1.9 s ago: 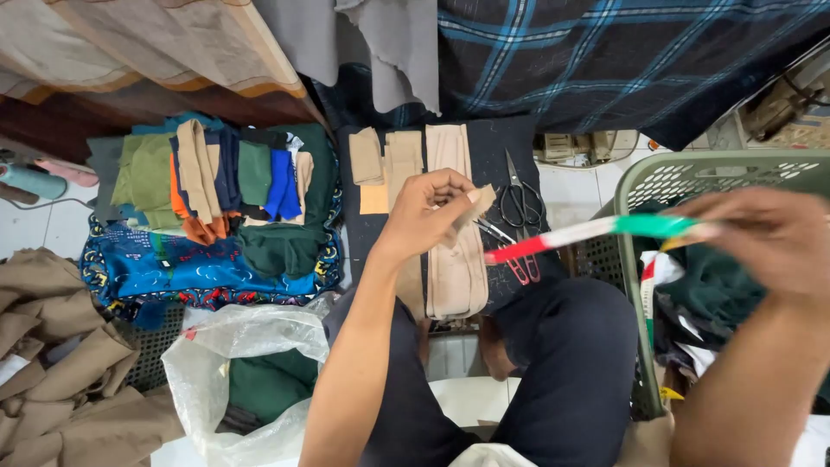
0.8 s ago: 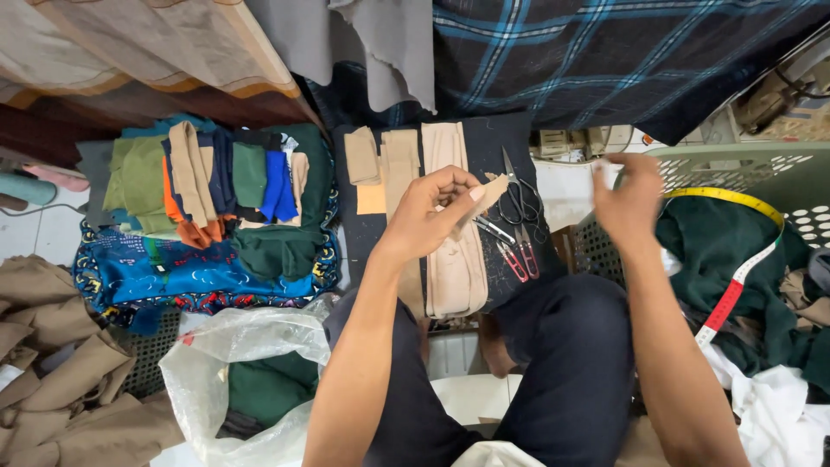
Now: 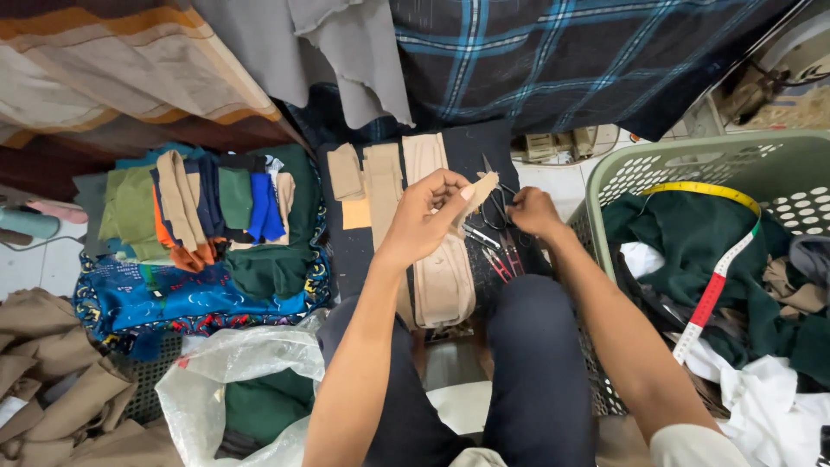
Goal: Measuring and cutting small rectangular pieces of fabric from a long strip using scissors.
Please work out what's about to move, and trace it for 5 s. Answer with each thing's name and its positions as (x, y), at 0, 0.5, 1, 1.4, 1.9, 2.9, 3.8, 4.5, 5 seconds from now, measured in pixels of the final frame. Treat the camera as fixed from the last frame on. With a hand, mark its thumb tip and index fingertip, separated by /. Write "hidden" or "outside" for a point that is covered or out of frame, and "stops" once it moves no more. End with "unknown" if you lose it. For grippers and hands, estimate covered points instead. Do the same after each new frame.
large black-handled scissors: (498, 200) (493, 195) (512, 138) (480, 134) (473, 134) (466, 154) (475, 219) (470, 218) (465, 219)
long beige fabric strip: (469, 206) (452, 197) (446, 197) (436, 198) (431, 201) (428, 218) (419, 228) stops
left hand: (468, 191)/(474, 191) (452, 188)/(458, 186) (444, 185)/(451, 184) (428, 177)/(436, 178) (442, 184)/(447, 182) (437, 204)/(443, 182) (435, 203)/(430, 162) (442, 210)/(437, 169) (442, 213)/(435, 171)
right hand: (509, 210)/(513, 204) (486, 215)/(508, 208) (491, 157)/(506, 166) (446, 169)/(477, 161) (443, 169)/(475, 160) (462, 163)/(475, 175) (491, 226)/(515, 242) (488, 228)/(517, 243) (488, 233)/(521, 241)

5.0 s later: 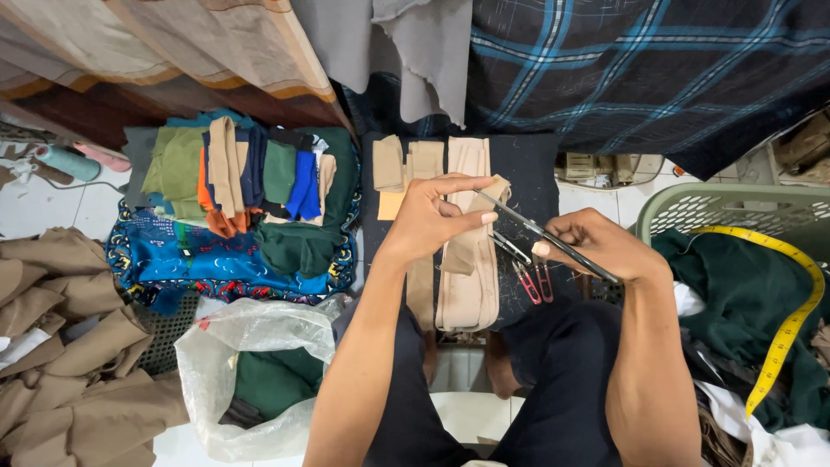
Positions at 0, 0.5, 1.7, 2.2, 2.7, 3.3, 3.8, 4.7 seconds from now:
large black-handled scissors: (549, 237) (549, 239) (543, 242) (541, 241) (539, 241) (537, 240) (537, 240) (528, 243)
left hand: (491, 221)/(492, 177) (491, 221)/(495, 183) (490, 230)/(491, 188) (492, 230)/(492, 188) (493, 232)/(494, 189) (490, 231)/(490, 188) (490, 233)/(490, 191) (486, 236)/(489, 198)
right hand: (532, 248)/(564, 262) (534, 250)/(565, 265) (526, 251)/(561, 270) (523, 251)/(552, 269) (523, 249)/(555, 269) (521, 247)/(555, 270) (522, 253)/(556, 274) (512, 249)/(545, 273)

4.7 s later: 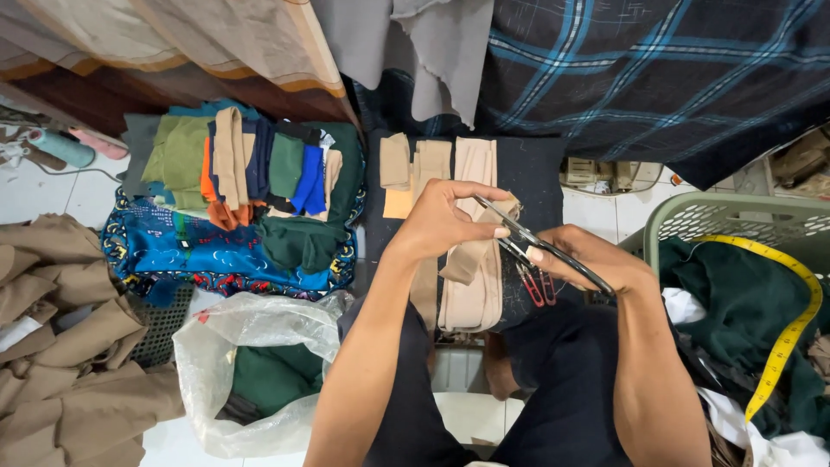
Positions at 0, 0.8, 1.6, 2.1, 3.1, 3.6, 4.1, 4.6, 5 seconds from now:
large black-handled scissors: (539, 244) (537, 242) (541, 244) (544, 247) (530, 246) (529, 246) (524, 244) (523, 244) (556, 200)
long beige fabric strip: (468, 250) (467, 250) (467, 250) (454, 256) (456, 241) (456, 241) (455, 239) (456, 241) (475, 222)
left hand: (498, 235)/(502, 198) (497, 236)/(500, 199) (501, 233)/(504, 199) (513, 231)/(525, 215) (499, 229)/(496, 226) (499, 233)/(495, 231) (496, 228)/(494, 227) (500, 232)/(498, 228) (498, 231)/(499, 222)
right hand: (525, 250)/(554, 275) (527, 249)/(563, 277) (523, 249)/(559, 277) (532, 253)/(568, 291) (524, 248)/(538, 295) (515, 250)/(536, 295) (517, 243)/(546, 288) (514, 244)/(543, 285) (539, 207)/(544, 237)

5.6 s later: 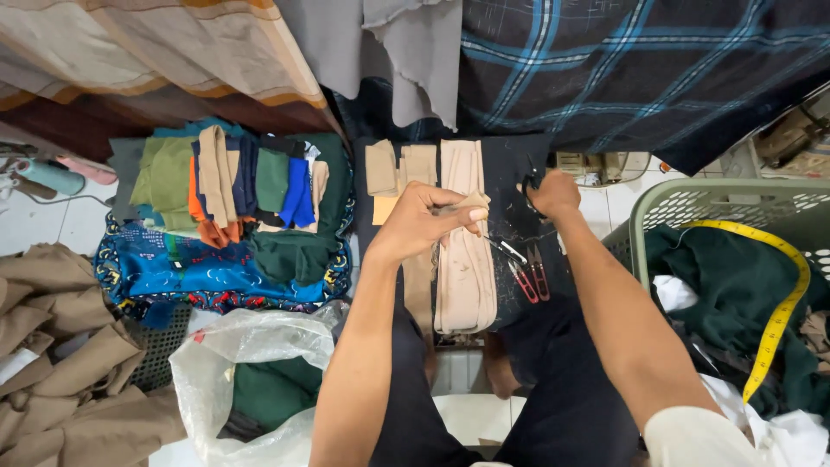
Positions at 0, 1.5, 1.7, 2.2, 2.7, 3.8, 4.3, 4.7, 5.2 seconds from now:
large black-handled scissors: (534, 188) (538, 211) stops
long beige fabric strip: (464, 208) (475, 214) (481, 212) (458, 209) (493, 210) (510, 184) (508, 216) (501, 219) (497, 199)
tiny beige fabric scrap: hidden hidden (499, 206) (525, 283) hidden hidden hidden hidden hidden
left hand: (487, 215)/(486, 210) (488, 223)/(491, 218) (492, 222)/(496, 213) (480, 205)/(482, 198) (504, 221)/(504, 190) (514, 221)/(500, 235) (513, 248)/(515, 258) (515, 237)/(517, 243) (495, 201)/(502, 206)
right hand: (524, 185)/(544, 191) (496, 217)/(486, 211) (503, 210)/(493, 209) (537, 275)/(535, 279) (505, 222)/(503, 214) (533, 121)/(530, 124) (515, 152)/(510, 153) (509, 167)/(514, 173) (508, 219)/(503, 207)

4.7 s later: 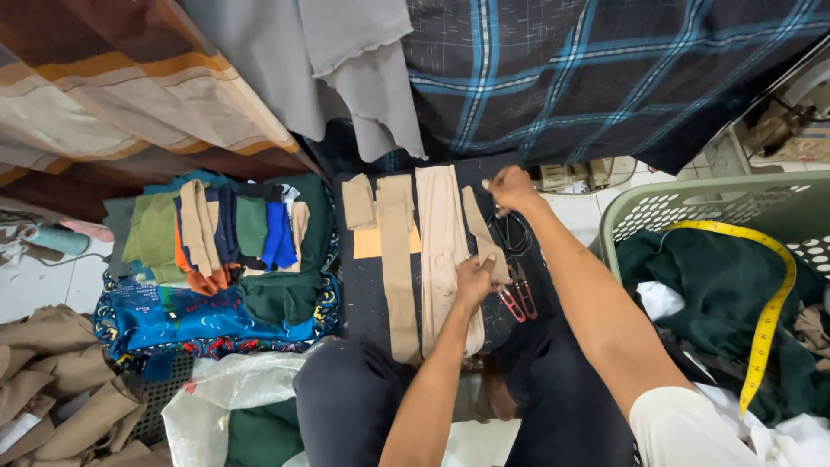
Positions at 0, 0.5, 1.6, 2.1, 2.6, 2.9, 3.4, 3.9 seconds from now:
long beige fabric strip: (482, 236) (475, 218) (466, 157) (467, 198) (469, 195) (469, 183) (471, 188) (481, 189)
left hand: (497, 253)/(501, 258) (473, 220)/(482, 223) (465, 155)/(477, 164) (467, 181)/(469, 192) (465, 186)/(467, 190) (467, 176)/(471, 182) (471, 177)/(473, 185) (474, 172)/(475, 175)
right hand: (483, 185)/(490, 190) (487, 237)/(482, 225) (479, 186)/(483, 177) (469, 215)/(466, 214) (481, 218)/(478, 206) (471, 217)/(467, 201) (469, 206)/(469, 208) (517, 183)/(521, 166)

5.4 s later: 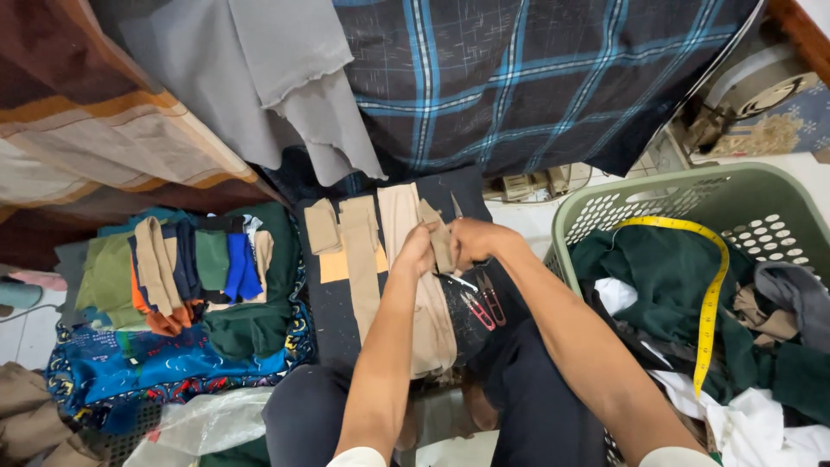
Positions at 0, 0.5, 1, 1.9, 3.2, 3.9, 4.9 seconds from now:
small beige fabric rectangle: hidden hidden hidden (442, 259) (444, 205) (406, 190) (390, 191)
left hand: (444, 222)/(443, 216) (439, 201)/(447, 193) (424, 211)/(424, 205) (432, 252)/(441, 251) (421, 202)/(442, 224) (396, 184)/(390, 169) (388, 203)/(357, 175)
right hand: (459, 273)/(456, 266) (456, 273)/(455, 263) (446, 261)/(450, 256) (446, 257)/(441, 255) (455, 192)/(451, 197) (431, 190)/(433, 200) (461, 277)/(464, 262)

